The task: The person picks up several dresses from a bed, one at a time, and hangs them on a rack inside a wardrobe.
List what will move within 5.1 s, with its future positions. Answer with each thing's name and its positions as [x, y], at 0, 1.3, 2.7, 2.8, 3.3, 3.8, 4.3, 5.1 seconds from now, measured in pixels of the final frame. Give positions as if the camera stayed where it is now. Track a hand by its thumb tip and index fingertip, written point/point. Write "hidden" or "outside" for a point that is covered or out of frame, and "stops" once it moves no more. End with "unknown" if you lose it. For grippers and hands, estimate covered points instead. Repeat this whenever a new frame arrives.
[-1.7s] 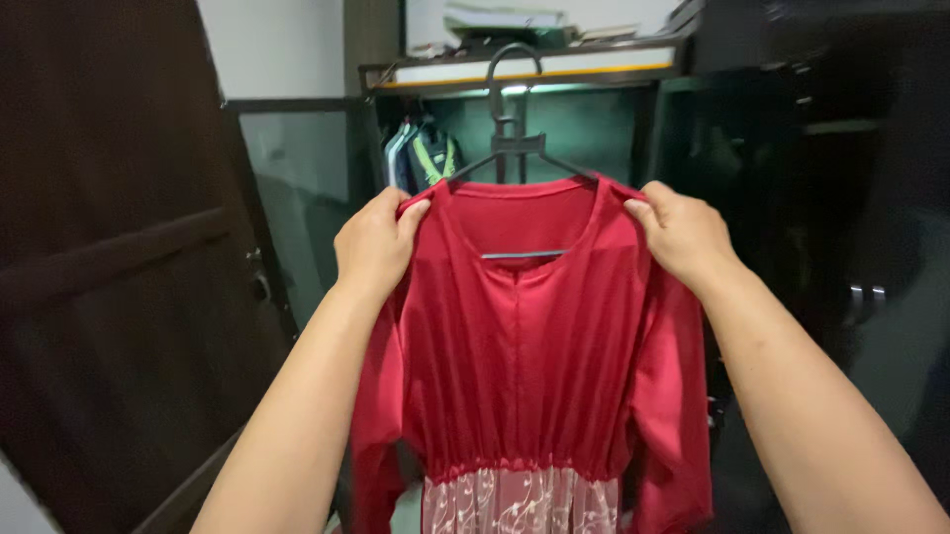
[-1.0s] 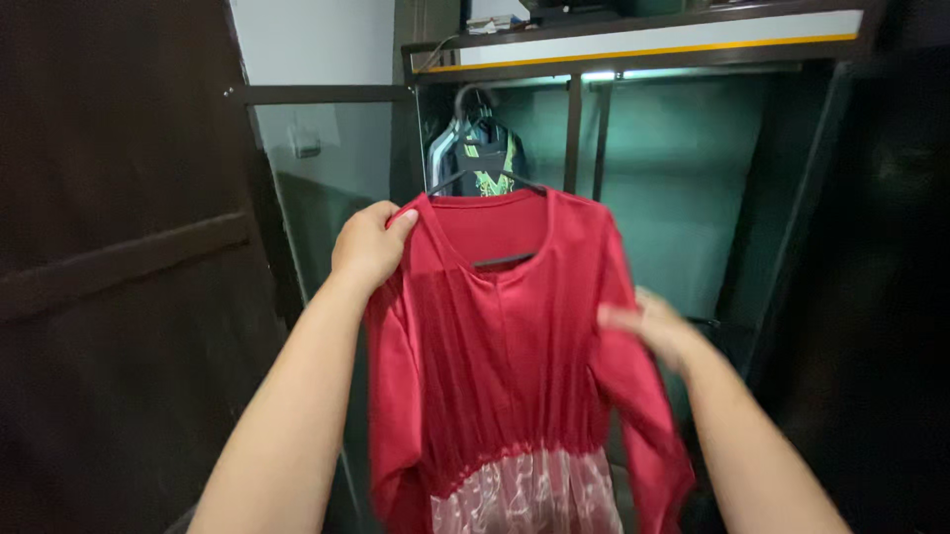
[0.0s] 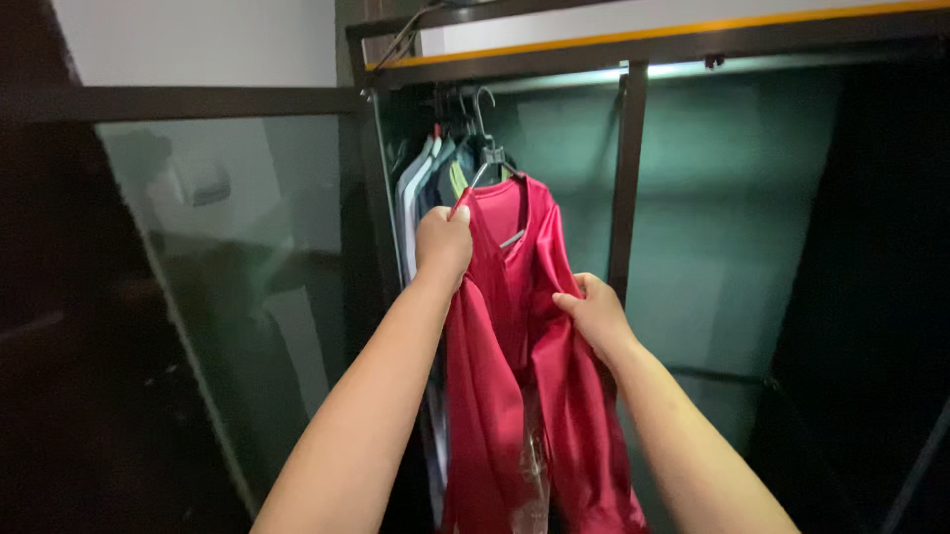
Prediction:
red satin dress with lace skirt on a hanger: [517, 349] [517, 291] [514, 294] [515, 299] [517, 316] [517, 329] [532, 334] [549, 319]
black dress with gold embroidery: [450, 185] [450, 185] [450, 185] [450, 185] [450, 185] [450, 185] [450, 185] [478, 288]
left hand: [465, 203]/[468, 221] [488, 219]/[482, 224] [494, 298]/[487, 289] [499, 311]/[491, 301] [505, 316]/[499, 314] [508, 326]/[499, 318] [525, 330]/[529, 301] [504, 364]/[480, 347]
right hand: [558, 290]/[560, 280] [550, 279]/[549, 267] [547, 347]/[549, 340] [549, 363]/[551, 355] [565, 413]/[568, 403] [554, 404]/[562, 389] [512, 375]/[558, 337] [570, 356]/[582, 347]

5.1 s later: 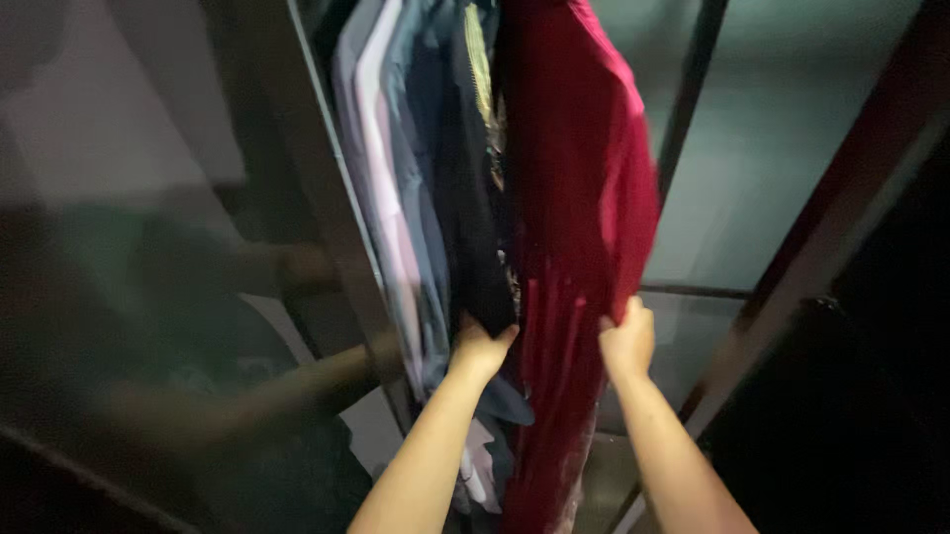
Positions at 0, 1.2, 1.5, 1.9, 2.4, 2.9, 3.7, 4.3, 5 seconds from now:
red satin dress with lace skirt on a hanger: [572, 267] [593, 318] [590, 310] [603, 336] [590, 318] [551, 325] [582, 315] [547, 241] [490, 200]
black dress with gold embroidery: [475, 245] [486, 316] [483, 322] [494, 354] [491, 351] [483, 325] [494, 272] [469, 240] [418, 290]
left hand: [509, 332]/[472, 308] [501, 407]/[475, 420] [505, 415]/[480, 422] [488, 433]/[467, 448] [539, 452]/[497, 432] [472, 386]/[470, 345] [511, 294]/[485, 303] [533, 0]/outside [437, 16]/outside
right hand: [605, 320]/[621, 306] [636, 420]/[638, 396] [622, 437]/[634, 421] [632, 453]/[637, 438] [624, 454]/[621, 425] [539, 431]/[572, 371] [597, 332]/[596, 296] [548, 33]/[560, 16] [473, 2]/outside

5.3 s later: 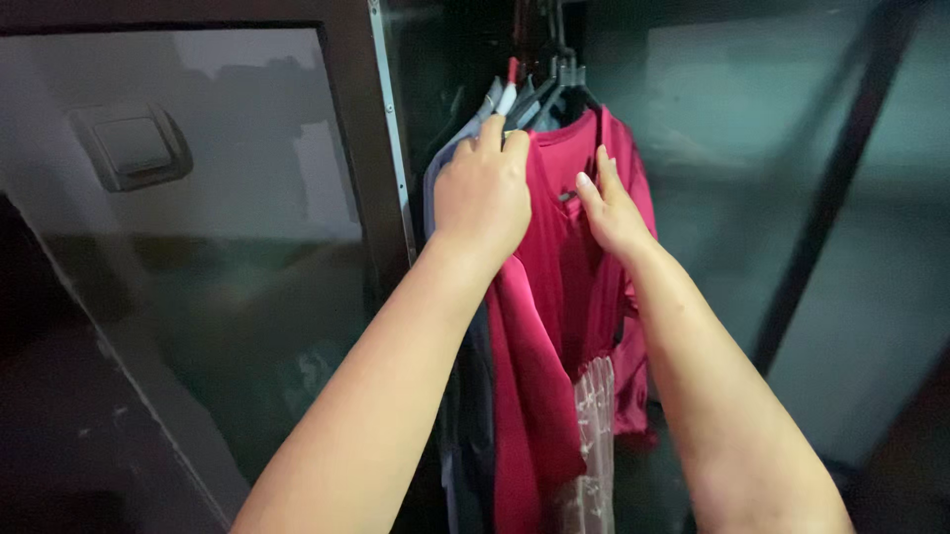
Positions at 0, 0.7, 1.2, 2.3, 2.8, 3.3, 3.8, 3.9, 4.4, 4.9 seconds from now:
red satin dress with lace skirt on a hanger: [572, 334] [570, 436] [570, 436] [570, 436] hidden hidden hidden hidden hidden hidden
left hand: [512, 170]/[517, 143] [520, 275]/[488, 166] unknown
right hand: [579, 177]/[603, 147] [602, 307]/[646, 213] [528, 435]/[679, 109] unknown

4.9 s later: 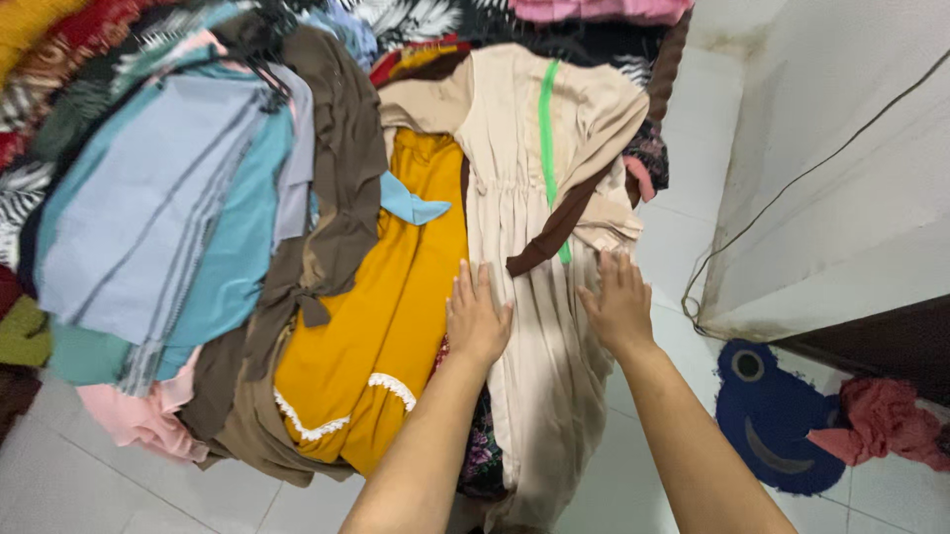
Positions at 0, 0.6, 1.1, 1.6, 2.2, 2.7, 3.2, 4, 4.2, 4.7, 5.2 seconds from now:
beige dress with green zipper on a hanger: [542, 267] [538, 288] [535, 246] [541, 222] [512, 270] [519, 254] [512, 266] [508, 272] [513, 277] [509, 241] [505, 256]
left hand: [511, 304]/[481, 261] [496, 317]/[483, 318] [443, 241]/[446, 245] [352, 113]/[369, 122] [450, 198]/[430, 177] [478, 169]/[464, 148] [497, 162]/[489, 141] [492, 192]/[484, 173] [482, 207]/[473, 187] [516, 116]/[512, 120] [489, 93]/[479, 95]
right hand: [580, 290]/[607, 250] [585, 321]/[601, 309] [623, 226]/[620, 235] [732, 168]/[712, 176] [570, 227]/[587, 205] [565, 193]/[578, 172] [578, 179]/[593, 166] [586, 221]/[608, 214] [589, 217]/[603, 216] [563, 152]/[566, 139] [543, 177]/[550, 150]

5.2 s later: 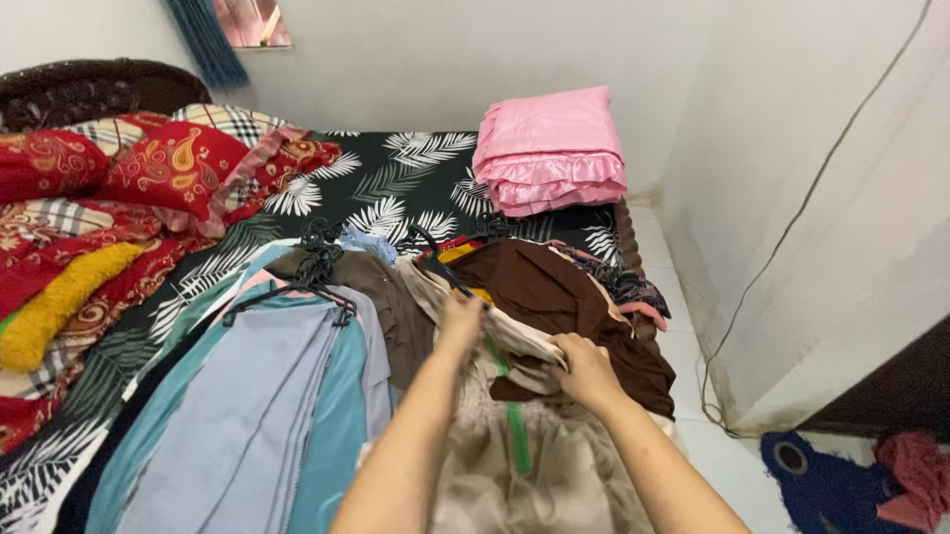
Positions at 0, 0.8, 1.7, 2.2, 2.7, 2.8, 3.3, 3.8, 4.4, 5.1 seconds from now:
beige dress with green zipper on a hanger: [527, 438] [482, 388] [464, 310] [504, 346] [536, 337] [537, 337] [549, 329] [581, 381] outside hidden
left hand: [481, 298]/[471, 299] [387, 267]/[385, 255] [301, 120]/[300, 106] [445, 137]/[448, 122] [399, 152]/[422, 174] [402, 155]/[423, 176] [413, 119]/[390, 98] [479, 107]/[462, 91] outside/[947, 222] unknown
right hand: [549, 368]/[550, 344] [544, 363]/[546, 346] [709, 115]/[685, 140] [661, 169]/[654, 166] [722, 131]/[728, 134] [729, 122]/[733, 121] [753, 109]/[756, 105] outside unknown

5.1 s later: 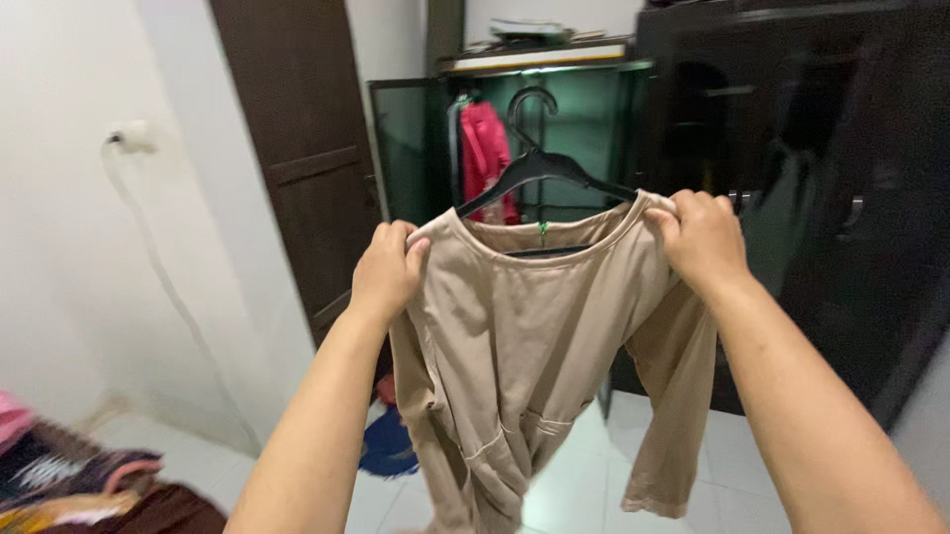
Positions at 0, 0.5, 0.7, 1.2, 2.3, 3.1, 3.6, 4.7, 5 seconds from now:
beige dress with green zipper on a hanger: [527, 393] [584, 387] [592, 392] [583, 393] [566, 358] [515, 275] [487, 224] [469, 192] [461, 182]
left hand: [425, 241]/[417, 236] [488, 218]/[477, 219] [522, 217]/[510, 214] [548, 204]/[534, 202] [502, 185]/[486, 182] [426, 161]/[433, 167] [416, 113]/[423, 121] [442, 122]/[440, 131] [449, 118]/[448, 127]
right hand: [650, 211]/[668, 215] [699, 206]/[710, 209] [714, 204]/[726, 203] [717, 196]/[716, 204] [674, 191]/[692, 195] [611, 132]/[628, 143] [566, 115]/[580, 120] [506, 165]/[509, 161] [486, 154]/[487, 155]

